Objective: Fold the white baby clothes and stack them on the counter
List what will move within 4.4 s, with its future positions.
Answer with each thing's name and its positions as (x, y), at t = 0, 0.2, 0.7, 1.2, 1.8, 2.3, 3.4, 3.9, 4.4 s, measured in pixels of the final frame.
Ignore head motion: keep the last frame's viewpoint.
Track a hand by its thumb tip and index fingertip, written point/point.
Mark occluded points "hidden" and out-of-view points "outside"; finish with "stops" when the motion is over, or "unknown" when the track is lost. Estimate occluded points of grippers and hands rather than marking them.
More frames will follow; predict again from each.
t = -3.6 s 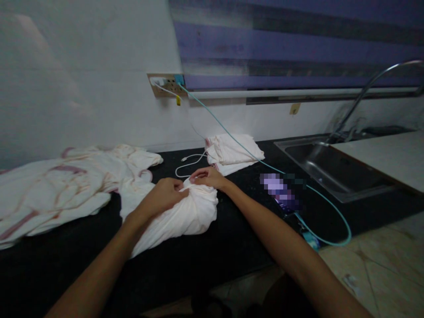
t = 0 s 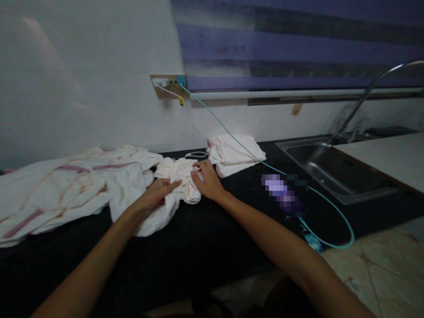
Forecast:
left hand: (184, 186)/(171, 192) (182, 187)/(173, 187) (178, 195)/(170, 188) (180, 195)/(175, 191) (184, 191)/(178, 193) (187, 185)/(177, 193) (176, 176)/(173, 174) (171, 173)/(163, 172) (172, 176)/(163, 179)
right hand: (191, 174)/(190, 168) (181, 193)/(181, 184) (181, 200)/(179, 190) (182, 191)/(180, 188) (187, 197)/(186, 190) (192, 192)/(189, 188) (196, 190)/(193, 185) (205, 175)/(204, 170) (201, 180)/(203, 177)

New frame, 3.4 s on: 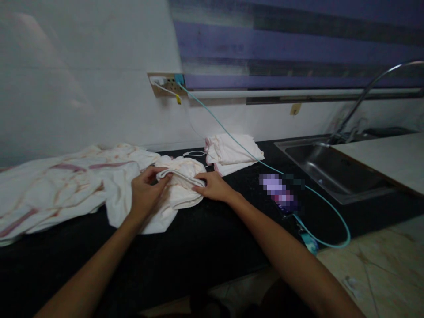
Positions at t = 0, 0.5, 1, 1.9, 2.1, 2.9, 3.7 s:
white baby pants: (172, 192) (172, 190) (171, 192) (167, 188) (166, 188) (180, 196) (194, 199)
left hand: (173, 176)/(170, 173) (167, 173)/(160, 171) (168, 175)/(159, 178) (154, 169)/(140, 172) (154, 169)/(137, 176) (216, 236)/(214, 228) (254, 263)/(262, 248)
right hand: (193, 190)/(190, 184) (202, 175)/(201, 169) (198, 180)/(200, 176) (203, 186)/(202, 180) (207, 190)/(203, 184) (213, 175)/(206, 173) (222, 175)/(218, 167)

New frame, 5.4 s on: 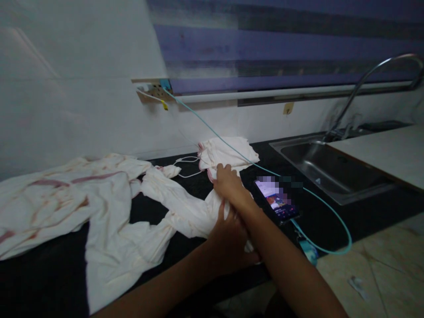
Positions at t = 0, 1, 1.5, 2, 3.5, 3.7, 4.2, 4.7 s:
white baby pants: (187, 215) (191, 218) (188, 222) (189, 220) (192, 218) (195, 219) (188, 217) (182, 217)
left hand: (262, 262)/(262, 213) (198, 193)/(202, 186) (222, 199)/(225, 184) (225, 208)/(221, 192) (228, 216)/(218, 191) (227, 216)/(218, 192) (214, 203)/(209, 190) (184, 189)/(179, 194)
right hand: (216, 180)/(218, 171) (219, 184)/(221, 171) (229, 191)/(231, 187) (228, 190)/(234, 178) (225, 183)/(234, 171) stops

